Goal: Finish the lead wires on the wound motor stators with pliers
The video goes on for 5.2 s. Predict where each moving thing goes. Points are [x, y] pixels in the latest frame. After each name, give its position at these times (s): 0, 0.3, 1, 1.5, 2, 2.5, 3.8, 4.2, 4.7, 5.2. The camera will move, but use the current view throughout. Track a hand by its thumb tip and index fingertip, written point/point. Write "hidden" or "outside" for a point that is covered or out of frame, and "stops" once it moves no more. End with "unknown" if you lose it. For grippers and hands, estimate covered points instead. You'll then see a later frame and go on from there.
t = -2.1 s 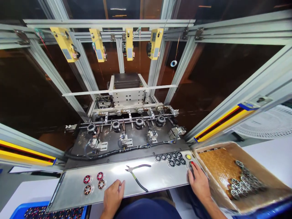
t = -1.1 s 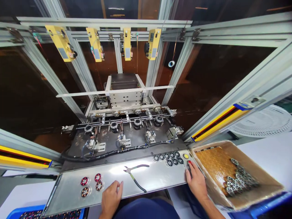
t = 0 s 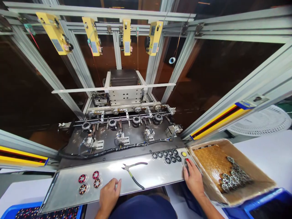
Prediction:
left hand: [120, 181]/[117, 185] [120, 181]/[117, 186] [120, 181]/[116, 186] [120, 181]/[117, 186] [119, 185]/[117, 192] [68, 193]/[74, 188] [86, 136]/[87, 128] [83, 135]/[89, 127] [85, 137]/[90, 136] [103, 135]/[104, 128]
right hand: [184, 168]/[186, 160] [184, 168]/[186, 160] [185, 169]/[187, 160] [184, 169]/[186, 160] [189, 168]/[188, 162] [137, 141]/[134, 134] [86, 123]/[90, 124] [115, 119]/[116, 121] [119, 125]/[118, 124] [116, 124]/[117, 125]

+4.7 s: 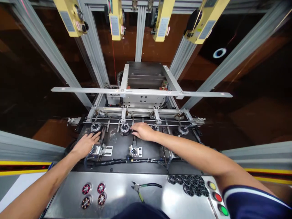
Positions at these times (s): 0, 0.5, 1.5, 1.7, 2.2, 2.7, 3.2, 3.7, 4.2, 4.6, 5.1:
left hand: [93, 141]/[99, 139] [114, 149]/[116, 139] [123, 139]/[127, 129] [133, 137]/[133, 127] [158, 138]/[157, 130] [157, 138]/[158, 128] [166, 136]/[163, 127] [181, 139]/[188, 129] stops
right hand: [134, 134]/[132, 132] [129, 131]/[131, 131] [135, 128]/[138, 128] [167, 123]/[168, 128] [160, 128]/[163, 129] [157, 120]/[159, 121] [175, 129]/[177, 130] [189, 127]/[191, 128] unknown

